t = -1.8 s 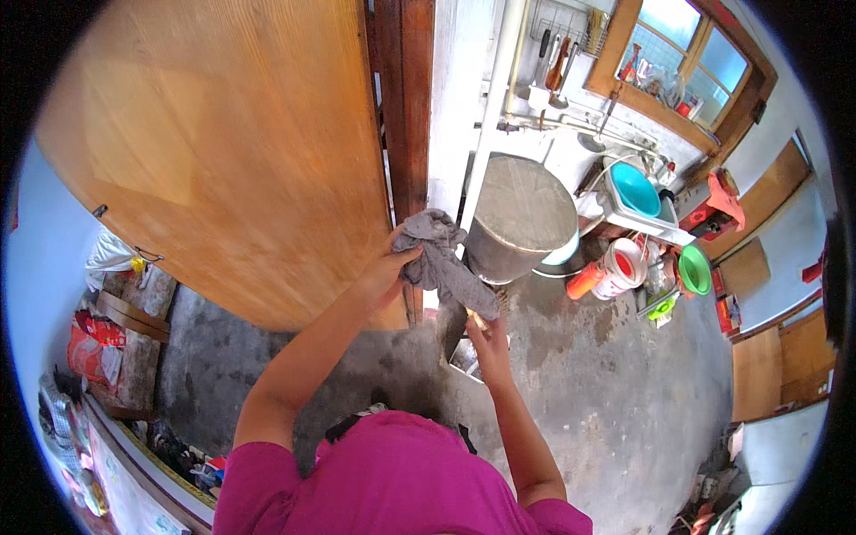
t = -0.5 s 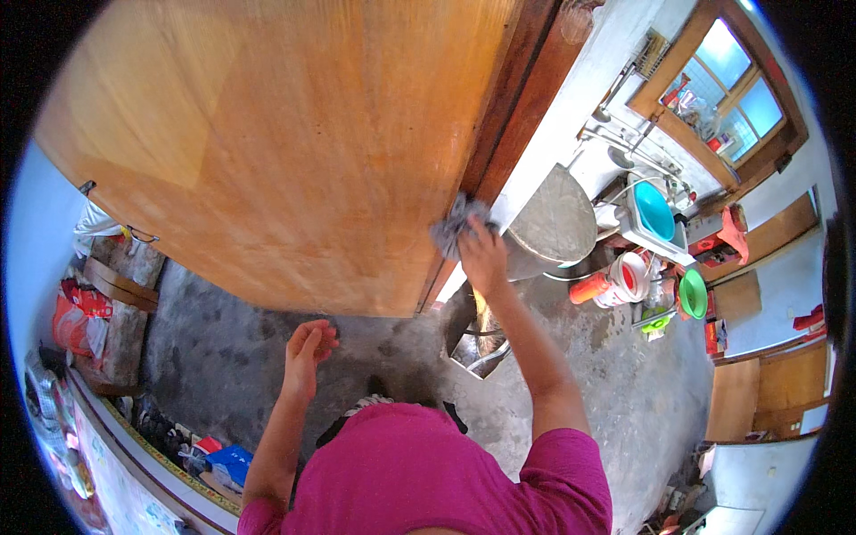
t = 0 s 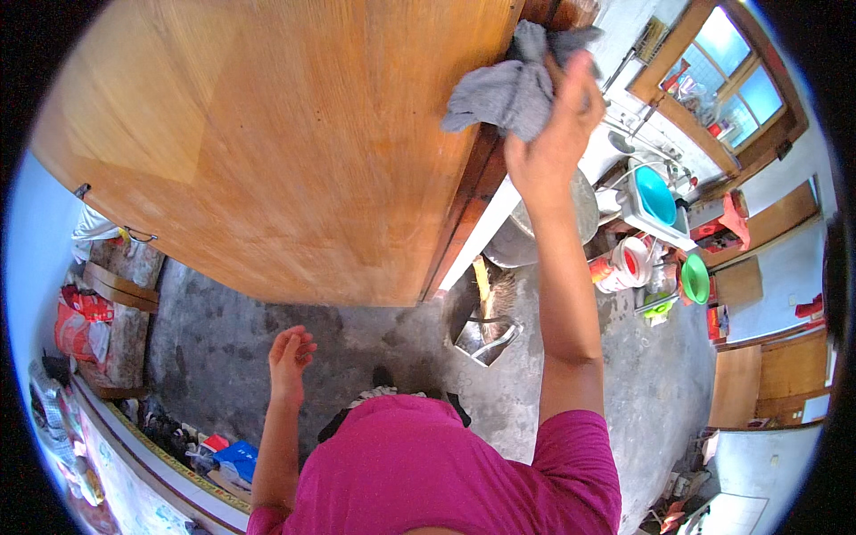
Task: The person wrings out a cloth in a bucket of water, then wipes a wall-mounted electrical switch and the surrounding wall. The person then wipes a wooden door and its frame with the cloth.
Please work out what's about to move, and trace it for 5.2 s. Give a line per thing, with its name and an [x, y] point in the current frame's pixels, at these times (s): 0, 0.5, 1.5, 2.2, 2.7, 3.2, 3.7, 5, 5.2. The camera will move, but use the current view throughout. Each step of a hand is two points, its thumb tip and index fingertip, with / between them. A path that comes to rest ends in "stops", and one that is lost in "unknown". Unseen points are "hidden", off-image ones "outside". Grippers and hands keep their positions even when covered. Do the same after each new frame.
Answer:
grey cloth: [511, 91] [453, 235] [460, 230] hidden hidden outside hidden hidden hidden
left hand: [295, 335]/[300, 329] [268, 346]/[274, 341] [282, 337]/[288, 333] [290, 312]/[294, 314] [290, 306]/[294, 308] [306, 296]/[309, 293] [295, 302]/[299, 312] [294, 320]/[299, 320] [299, 324]/[305, 324]
right hand: [517, 113]/[558, 60] [455, 251]/[450, 233] [460, 241]/[461, 226] unknown

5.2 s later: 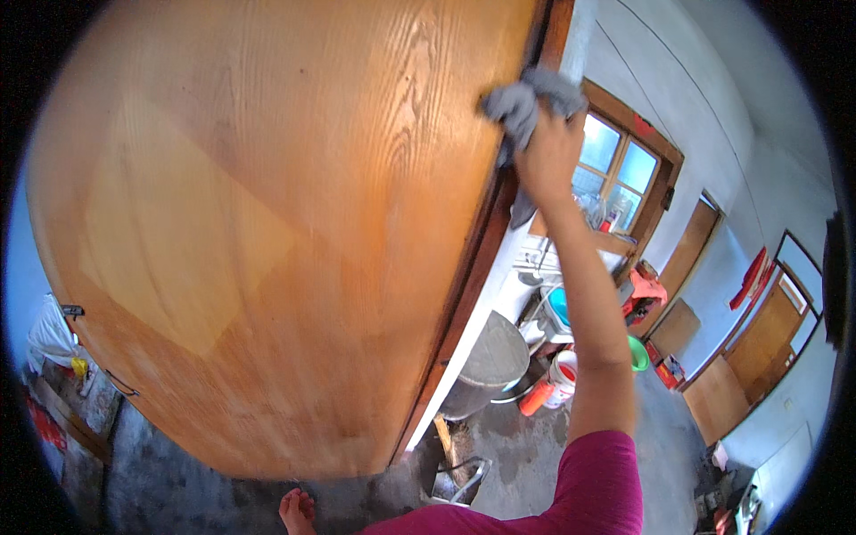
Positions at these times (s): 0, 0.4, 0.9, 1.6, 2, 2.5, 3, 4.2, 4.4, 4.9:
grey cloth: [528, 107] [438, 356] [478, 180] [423, 415] [458, 437] [477, 443] [501, 415] [500, 341] [479, 361] [460, 432]
left hand: [290, 492]/[295, 492] [298, 487]/[302, 486] [314, 503]/[319, 500] [371, 498]/[374, 495] [449, 449]/[441, 444] [435, 449]/[425, 453] [401, 440]/[393, 434] [479, 176]/[477, 143] [464, 260]/[461, 232] [423, 404]/[407, 385]
right hand: [520, 127]/[523, 100] [454, 357]/[443, 346] [489, 211]/[487, 179] [430, 413]/[425, 407] [467, 424]/[455, 427] [497, 420]/[488, 421] [547, 389]/[534, 391] [499, 360]/[487, 353] [485, 390]/[475, 383] [482, 435]/[475, 432]

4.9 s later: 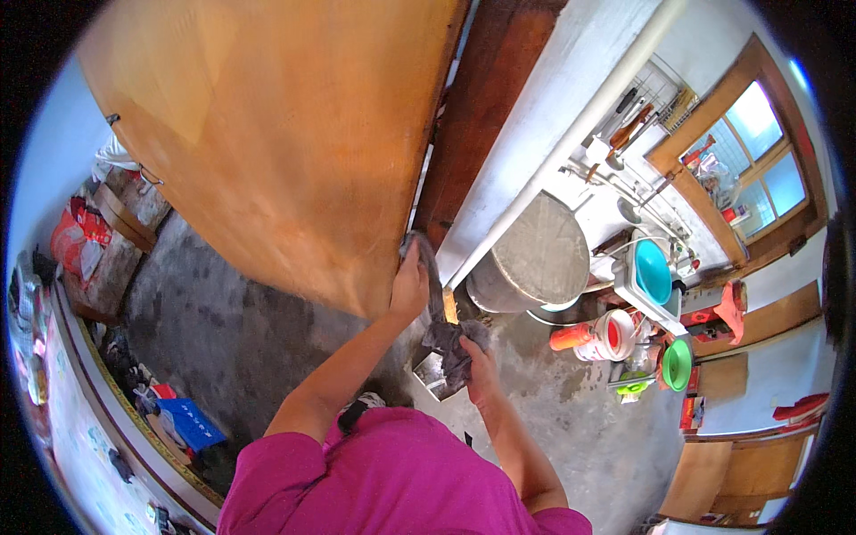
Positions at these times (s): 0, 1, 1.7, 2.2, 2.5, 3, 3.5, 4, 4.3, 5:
grey cloth: [441, 321] [441, 334] [437, 335] [432, 322] [426, 333] [443, 329] [411, 298] [427, 240] [415, 271] [423, 261]
left hand: [421, 268]/[416, 240] [421, 271]/[409, 254] [432, 261]/[425, 232] [448, 235]/[436, 195] [419, 274]/[416, 246] [433, 333]/[442, 303] [413, 310]/[402, 283] [441, 268]/[426, 240] [424, 286]/[410, 266] [430, 282]/[420, 258]
right hand: [461, 339]/[459, 331] [458, 349]/[457, 343] [450, 350]/[447, 345] [448, 348]/[447, 341] [462, 343]/[445, 339] [464, 328]/[445, 316] [478, 353]/[466, 352] [476, 372]/[467, 375] [482, 377]/[474, 379] [475, 386]/[468, 388]

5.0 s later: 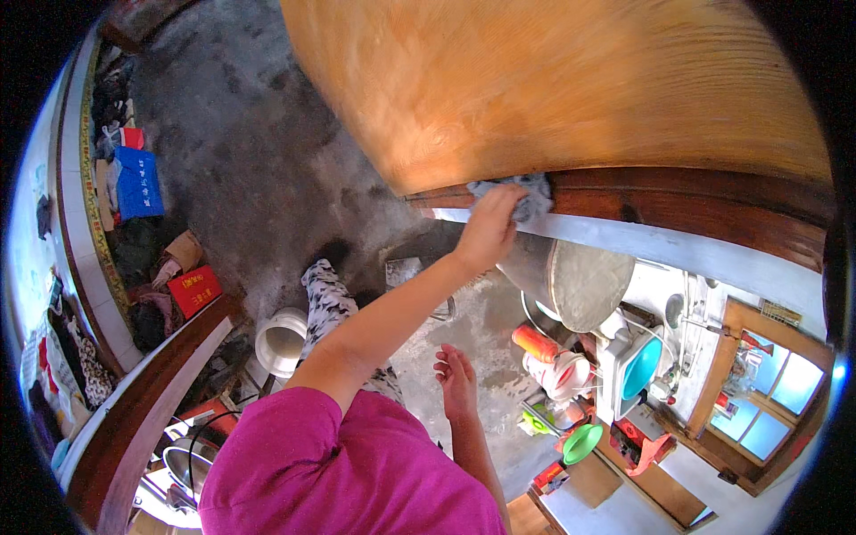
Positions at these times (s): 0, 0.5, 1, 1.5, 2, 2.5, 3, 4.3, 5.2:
grey cloth: [522, 195] [500, 201] [450, 206] [427, 280] [581, 200] [405, 251] [440, 215] [312, 308] [310, 317]
straw hand broom: [468, 265] [468, 265] [468, 265] [468, 265] [468, 265] [468, 265] [468, 265] [460, 287] [499, 325]
left hand: [506, 222]/[523, 191] [498, 222]/[504, 191] [443, 220]/[442, 202] [419, 285]/[410, 259] [312, 312]/[314, 305] [356, 289]/[355, 273] [442, 230]/[434, 207] [285, 296]/[301, 294] [284, 305]/[299, 301]
right hand: [452, 353]/[443, 347] [443, 357]/[433, 351] [434, 340]/[423, 333] [438, 281]/[423, 271] [548, 196]/[593, 224] [412, 255]/[430, 244] [385, 351]/[394, 329] [515, 318]/[519, 310] [519, 465]/[531, 458]

